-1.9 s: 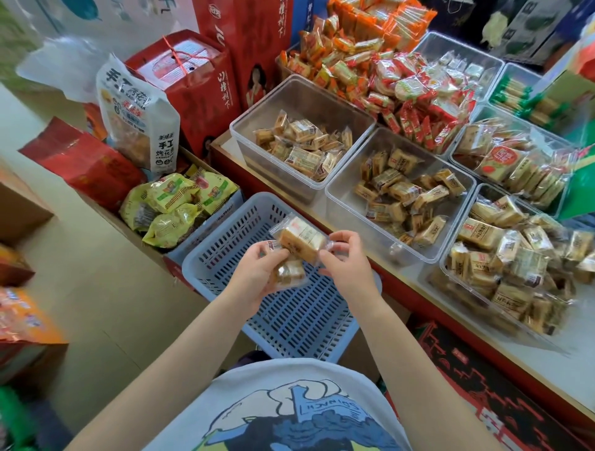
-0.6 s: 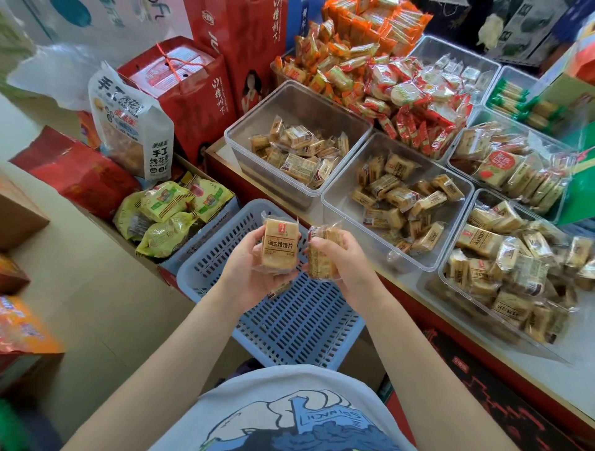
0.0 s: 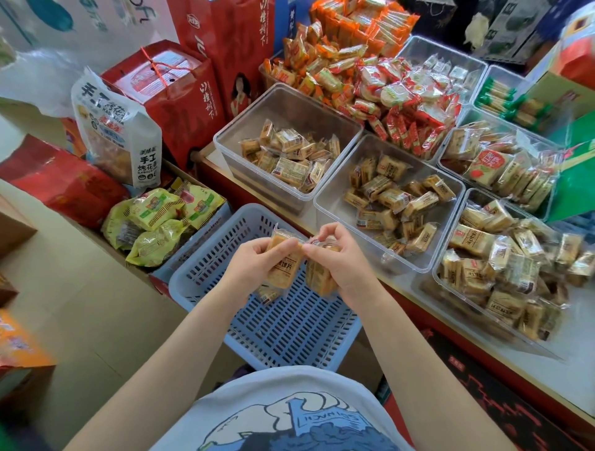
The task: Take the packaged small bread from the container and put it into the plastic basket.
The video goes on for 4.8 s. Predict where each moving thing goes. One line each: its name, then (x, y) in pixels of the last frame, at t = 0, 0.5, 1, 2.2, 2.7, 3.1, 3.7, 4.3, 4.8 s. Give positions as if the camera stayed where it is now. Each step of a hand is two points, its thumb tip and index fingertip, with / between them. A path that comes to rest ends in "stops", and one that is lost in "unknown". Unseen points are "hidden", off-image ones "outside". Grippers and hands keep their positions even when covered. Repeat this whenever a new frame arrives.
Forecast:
clear-wrapped small bread packet: (284, 260) (274, 256) (282, 244) (290, 241) (287, 182) (285, 121) hidden hidden hidden
clear-wrapped small bread packet: (322, 272) (316, 286) (320, 283) (325, 248) (314, 193) (310, 113) hidden hidden hidden
left hand: (299, 242)/(296, 249) (265, 230)/(268, 234) (260, 228)/(265, 229) (295, 232)/(285, 225) (297, 184)/(282, 177) (295, 141)/(281, 122) (349, 192)/(339, 167) (348, 181)/(340, 159) (349, 181)/(339, 159)
right hand: (299, 244)/(316, 238) (288, 253)/(295, 255) (308, 240)/(306, 243) (317, 222)/(329, 218) (305, 187)/(313, 179) (315, 146)/(324, 142) (360, 204)/(368, 209) (366, 177)/(366, 192) (371, 181)/(363, 203)

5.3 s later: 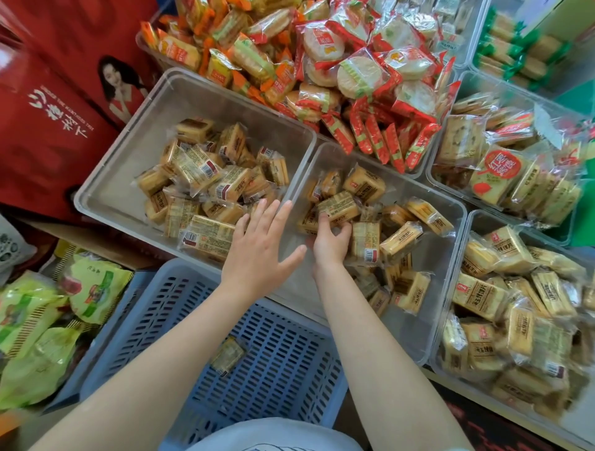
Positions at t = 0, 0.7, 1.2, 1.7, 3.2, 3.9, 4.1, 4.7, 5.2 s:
clear-wrapped small bread packet: (338, 207) (308, 250) (219, 380) outside outside outside outside outside outside
clear-wrapped small bread packet: (337, 226) (313, 289) (281, 403) outside outside outside outside outside outside
left hand: (302, 243)/(285, 199) (294, 266)/(298, 257) (233, 388)/(239, 371) outside outside outside outside outside outside
right hand: (322, 213)/(337, 213) (299, 283)/(304, 271) (287, 400)/(290, 373) outside outside outside outside outside outside

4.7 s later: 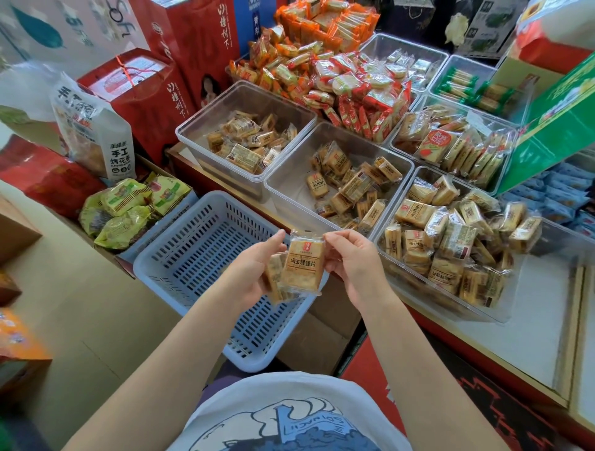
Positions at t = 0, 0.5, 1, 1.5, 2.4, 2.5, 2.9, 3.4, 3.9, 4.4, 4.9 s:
clear-wrapped small bread packet: (278, 277) (282, 269) (258, 266) (276, 280) (281, 274) (283, 276) (287, 271) (287, 271) (294, 273) (296, 277) (285, 242)
clear-wrapped small bread packet: (303, 263) (276, 239) (300, 245) (307, 276) (317, 273) (317, 272) (326, 300) (322, 298) (324, 292) (328, 291) (315, 293)
left hand: (289, 236)/(294, 251) (271, 225)/(284, 237) (266, 235)/(256, 235) (297, 243)/(292, 249) (302, 248)/(296, 252) (298, 246)/(298, 250) (296, 260)/(288, 243) (302, 258)/(294, 247) (285, 250)/(291, 250) (304, 269)/(302, 247) (291, 249)/(282, 233)
right hand: (326, 235)/(324, 241) (295, 254)/(299, 255) (316, 241)/(314, 243) (315, 239)/(315, 253) (325, 235)/(317, 244) (327, 234)/(317, 242) (306, 247)/(309, 255) (304, 249)/(306, 249) (312, 246)/(312, 245) (314, 239)/(313, 248) (304, 235)/(304, 236)

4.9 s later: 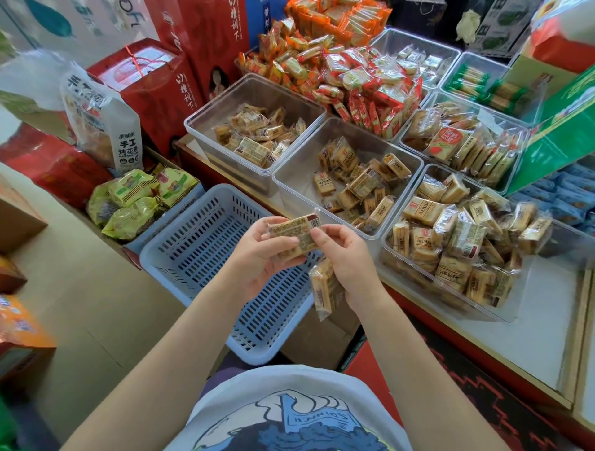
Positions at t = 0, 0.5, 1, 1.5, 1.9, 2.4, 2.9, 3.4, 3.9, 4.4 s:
clear-wrapped small bread packet: (296, 235) (298, 259) (296, 266) (304, 261) (301, 252) (265, 190) (269, 119) (274, 117) stops
clear-wrapped small bread packet: (324, 287) (329, 291) (328, 287) (329, 285) (321, 255) (267, 204) (277, 114) hidden hidden hidden
left hand: (302, 243)/(292, 227) (297, 237)/(301, 230) (292, 235)/(296, 237) (308, 247)/(309, 244) (316, 246)/(303, 234) (260, 177)/(272, 188) (245, 143)/(237, 131) (248, 151)/(239, 141) (278, 146)/(272, 128) (304, 155)/(300, 136)
right hand: (315, 229)/(314, 230) (302, 244)/(305, 232) (313, 238)/(312, 243) (327, 231)/(324, 239) (331, 202)/(322, 218) (265, 177)/(261, 190) (262, 115)/(282, 113) (266, 117)/(285, 108) (310, 127)/(314, 127) (313, 183)/(322, 190)

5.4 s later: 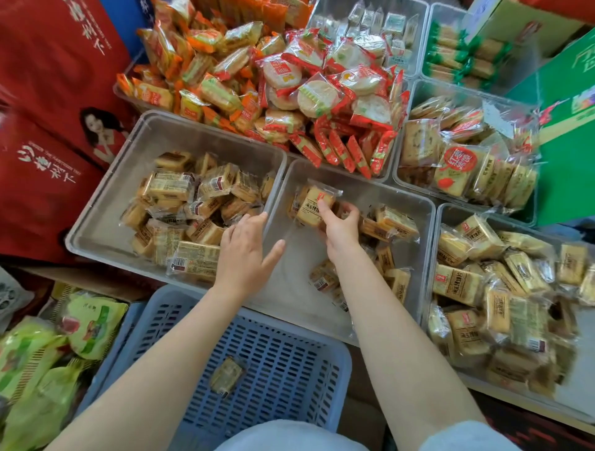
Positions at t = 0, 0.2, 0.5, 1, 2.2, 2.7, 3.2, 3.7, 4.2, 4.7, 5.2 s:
clear-wrapped small bread packet: (314, 206) (314, 204) (309, 206) (290, 252) outside outside outside outside outside outside (211, 412)
clear-wrapped small bread packet: hidden hidden hidden (313, 236) (319, 449) outside outside outside (232, 419) (236, 392) (280, 375)
left hand: (281, 239)/(262, 217) (281, 239)/(263, 217) (280, 238)/(263, 218) (277, 246)/(266, 235) outside outside outside outside (210, 443)/(224, 420) (214, 410)/(220, 395) (226, 408)/(230, 380)
right hand: (314, 197)/(335, 200) (314, 189)/(342, 200) (309, 197)/(326, 193) (284, 236)/(301, 221) outside/(302, 449) outside outside outside outside/(224, 447) (248, 445)/outside (293, 400)/(304, 412)

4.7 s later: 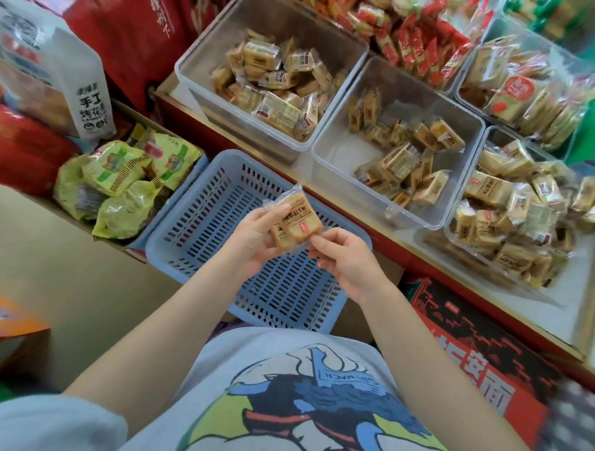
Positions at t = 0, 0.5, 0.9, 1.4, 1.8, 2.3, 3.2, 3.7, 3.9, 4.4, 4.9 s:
clear-wrapped small bread packet: (282, 231) (292, 203) (290, 181) (269, 141) hidden hidden hidden hidden hidden hidden hidden
clear-wrapped small bread packet: (297, 217) (340, 205) (334, 200) (291, 148) (265, 61) (256, 73) stops
clear-wrapped small bread packet: (356, 114) (356, 114) (356, 114) (356, 114) (356, 114) (356, 114) (356, 114) (348, 115) (347, 117) (340, 122) (288, 177)
clear-wrapped small bread packet: (372, 106) (372, 106) (372, 106) (372, 106) (372, 106) (372, 106) (369, 111) (364, 112) (363, 112) (360, 120) (335, 183)
left hand: (291, 208)/(288, 212) (298, 212)/(296, 204) (300, 180)/(296, 170) (287, 122)/(277, 128) (255, 88)/(229, 76) (256, 97)/(226, 76) (351, 118)/(333, 90) (351, 119)/(333, 90) (351, 119)/(333, 90) (348, 144)/(330, 96) (287, 159)/(299, 162)
right hand: (311, 239)/(317, 242) (352, 215)/(363, 218) (353, 177)/(354, 174) (287, 142)/(286, 141) (266, 71)/(279, 54) (267, 63)/(272, 56) (352, 99)/(373, 111) (351, 102)/(357, 110) (346, 103)/(356, 108) (337, 118)/(345, 120) (323, 169)/(313, 176)

